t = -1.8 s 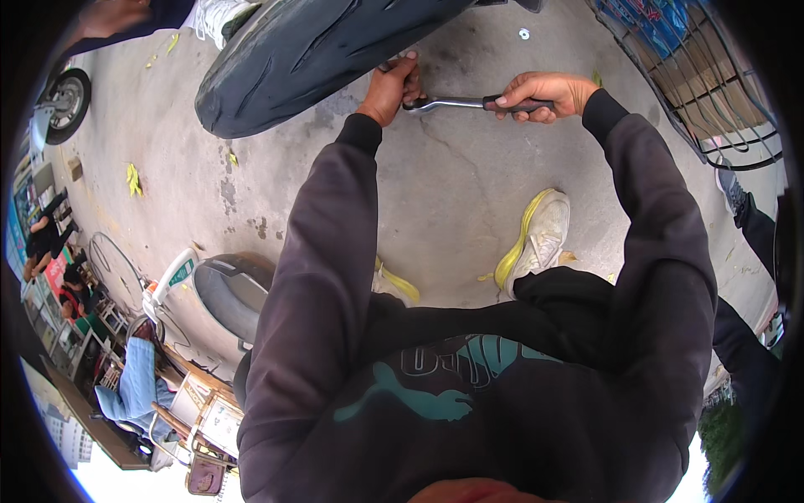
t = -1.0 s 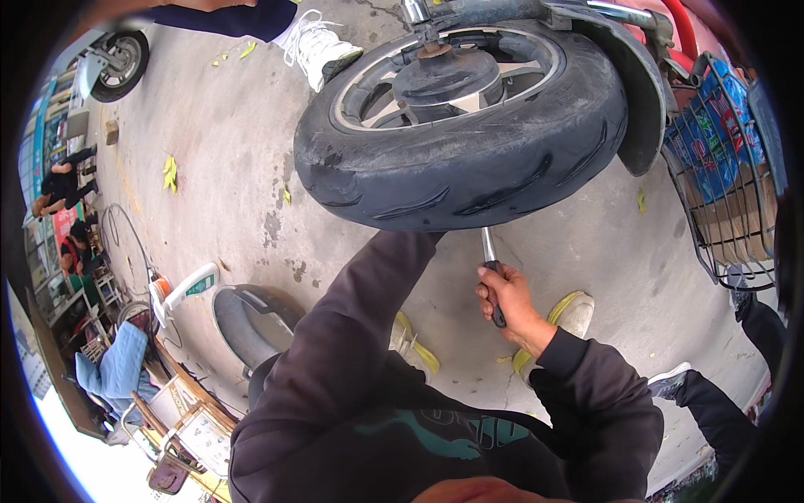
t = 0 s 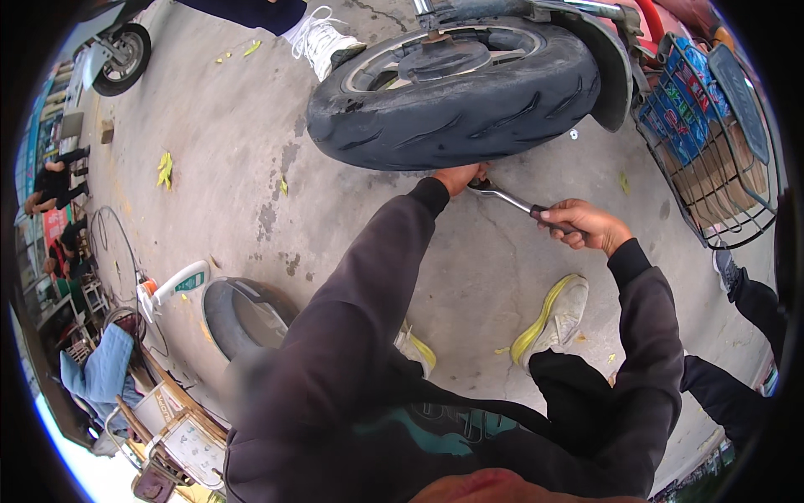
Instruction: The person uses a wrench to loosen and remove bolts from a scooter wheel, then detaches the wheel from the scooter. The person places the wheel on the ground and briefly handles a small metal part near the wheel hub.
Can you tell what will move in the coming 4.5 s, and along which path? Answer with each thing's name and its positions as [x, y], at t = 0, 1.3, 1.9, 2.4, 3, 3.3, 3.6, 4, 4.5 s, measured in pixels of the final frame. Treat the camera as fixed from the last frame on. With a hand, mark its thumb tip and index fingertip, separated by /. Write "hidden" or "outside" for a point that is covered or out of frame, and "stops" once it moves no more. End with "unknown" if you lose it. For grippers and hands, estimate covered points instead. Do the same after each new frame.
ratchet wrench with socket extension: [523, 206] [529, 203] [460, 207] [486, 232] [478, 233] [376, 211] [500, 227] [518, 211] [397, 199]
left hand: [489, 143]/[487, 163] [490, 147]/[488, 167] [478, 166]/[476, 159] [488, 141]/[487, 160] [485, 167]/[485, 164] [484, 169]/[482, 170] [490, 142]/[488, 160] [487, 152]/[485, 167] [484, 151]/[483, 162]
right hand: [536, 217]/[536, 231] [543, 207]/[541, 221] [413, 235]/[418, 237] [481, 239]/[474, 257] [459, 244]/[456, 249] [398, 210]/[399, 210] [501, 239]/[500, 252] [543, 216]/[532, 231] [373, 237]/[364, 223]

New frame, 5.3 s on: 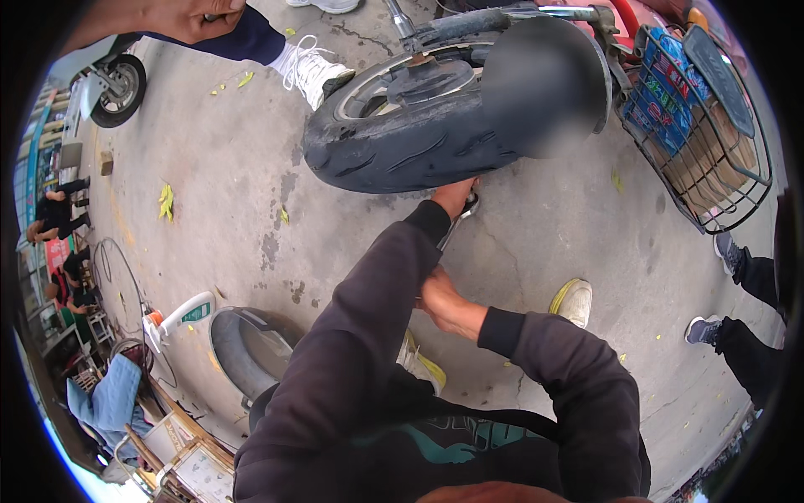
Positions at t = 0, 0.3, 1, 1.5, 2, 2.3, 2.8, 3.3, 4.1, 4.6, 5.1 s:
ratchet wrench with socket extension: [452, 229] [466, 204] [448, 232] [488, 243] [471, 297] [462, 310] [458, 299] stops
scooter wheel with black tire: [427, 116] [427, 116] [427, 116] [427, 116] [427, 116] [427, 116] [456, 85] [429, 94] [434, 91] [412, 109] [418, 114]
left hand: [475, 155]/[474, 172] [467, 153]/[468, 168] [475, 141]/[470, 155] [517, 180]/[510, 200] [477, 222]/[463, 229] [484, 240]/[474, 239] [406, 76]/[406, 75] [406, 116]/[410, 101] [427, 79]/[414, 78] [332, 191]/[325, 160] [448, 242]/[410, 179]
right hand: [416, 259]/[410, 261] [392, 253]/[381, 256] [422, 258]/[415, 262] [428, 279]/[415, 284] [489, 334]/[500, 349] [557, 146]/[573, 116] [435, 103]/[439, 84] [459, 110]/[463, 90] [479, 70]/[481, 64] [293, 168]/[300, 148] [462, 50]/[474, 50]

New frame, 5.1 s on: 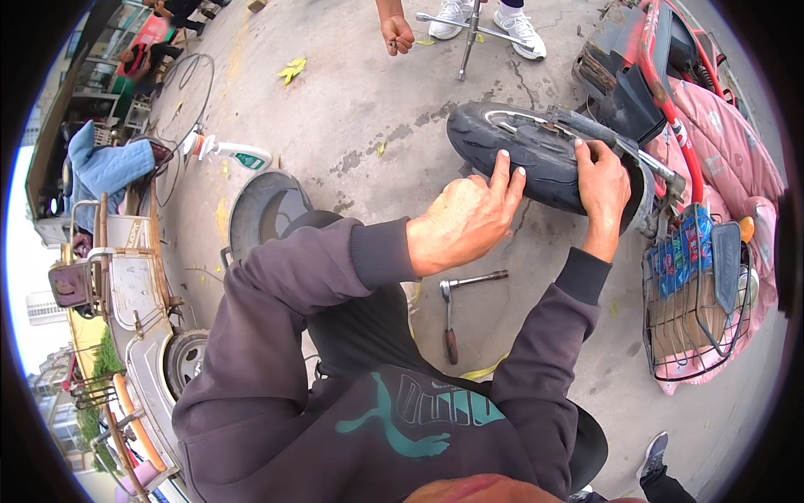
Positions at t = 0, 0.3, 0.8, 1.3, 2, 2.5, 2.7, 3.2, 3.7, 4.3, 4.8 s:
scooter wheel with black tire: [534, 156] [544, 158] [568, 182] [525, 153] stops
deep metal socket: [441, 228] [441, 228] [441, 228] [441, 228] [437, 232] [497, 131] [571, 107] [600, 55] [572, 113] [441, 228] [440, 229]
left hand: [501, 230]/[512, 178] [442, 304]/[450, 287] [411, 327]/[412, 317] [421, 155]/[403, 153] [435, 320]/[445, 298] [462, 344]/[473, 330] [484, 329]/[497, 314] [482, 326]/[493, 313] [482, 322]/[493, 311] [428, 340]/[448, 320] [461, 296]/[470, 281]
right hand: [583, 143]/[589, 148] [607, 148]/[609, 149] [600, 136]/[601, 147] [502, 149]/[513, 137] [455, 234]/[455, 231] [513, 153]/[523, 143] [579, 110]/[591, 110] [598, 66]/[606, 59] [583, 108]/[595, 110] [454, 243]/[455, 236] [447, 229]/[450, 223]

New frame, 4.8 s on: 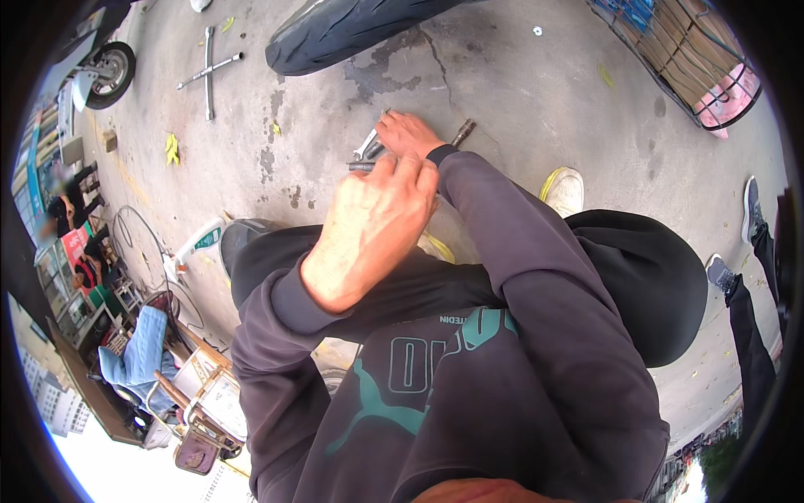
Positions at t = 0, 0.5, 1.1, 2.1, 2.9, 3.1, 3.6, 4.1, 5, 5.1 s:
scooter wheel with black tire: [358, 28] [384, 10] outside outside [398, 2] [401, 2] [409, 0] [375, 16] outside outside
long axle bolt: hidden hidden [424, 61] [420, 114] [432, 145] stops
left hand: [421, 196]/[414, 175] [379, 58]/outside [387, 47]/outside [389, 16]/outside outside outside outside outside [348, 21]/outside [343, 16]/outside
right hand: [386, 134]/[384, 127] [387, 32]/[402, 31] [424, 70]/[434, 66] [442, 120]/[438, 110] [411, 38]/outside [399, 31]/outside [407, 49]/[355, 13] [386, 60]/[327, 36] outside [390, 6]/outside

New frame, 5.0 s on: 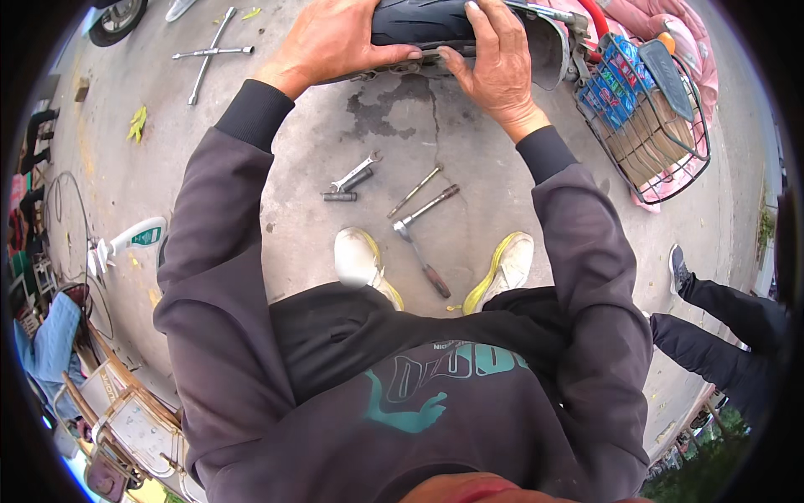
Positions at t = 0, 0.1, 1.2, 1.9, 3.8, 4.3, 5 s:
scooter wheel with black tire: [425, 30] [431, 26] [424, 47] [391, 32] [291, 99] [400, 14] [211, 176]
round drum brake plate: hidden hidden [386, 116] [398, 139] [405, 144] stops
left hand: [412, 58]/outside [406, 52]/outside [354, 120]/[330, 66] [299, 89]/[274, 45] [316, 199]/[314, 191] [333, 127]/[278, 36] [237, 190]/[209, 136]
right hand: [437, 44]/outside [444, 60]/[472, 23] [399, 74]/[381, 80] [404, 144]/[419, 140] [377, 72]/[344, 9] [370, 77]/[348, 32] [334, 128]/[310, 77]

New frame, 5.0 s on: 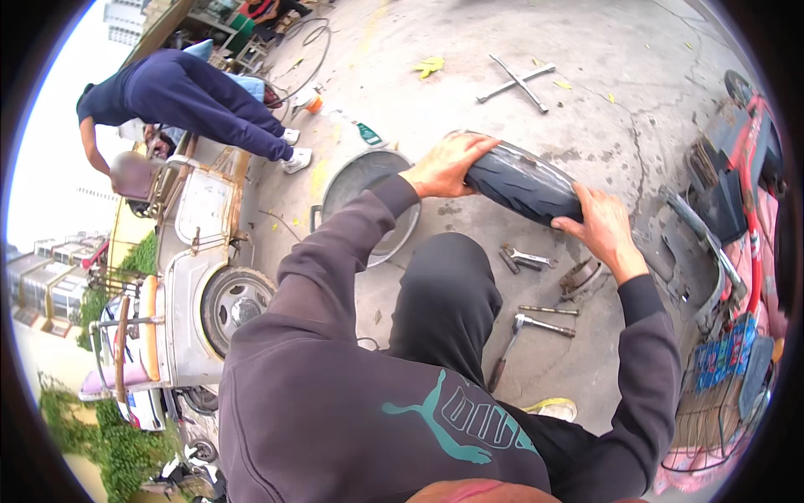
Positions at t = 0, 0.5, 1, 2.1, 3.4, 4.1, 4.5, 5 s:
scooter wheel with black tire: [520, 180] [558, 140] [541, 144] [456, 90] [444, 52] stops
left hand: [480, 187]/[503, 143] [517, 103]/[517, 72] [547, 143]/[512, 112] [426, 90]/[435, 98] [550, 324]/[553, 315] [500, 387]/[502, 378] [430, 408]/[434, 394] [194, 308]/[201, 313]
right hand: [565, 225]/[582, 181] [571, 175]/[604, 150] [555, 207]/[544, 222] [532, 227]/[549, 208] [563, 413]/[590, 377] [506, 401]/[527, 384] [538, 467]/[540, 461] unknown

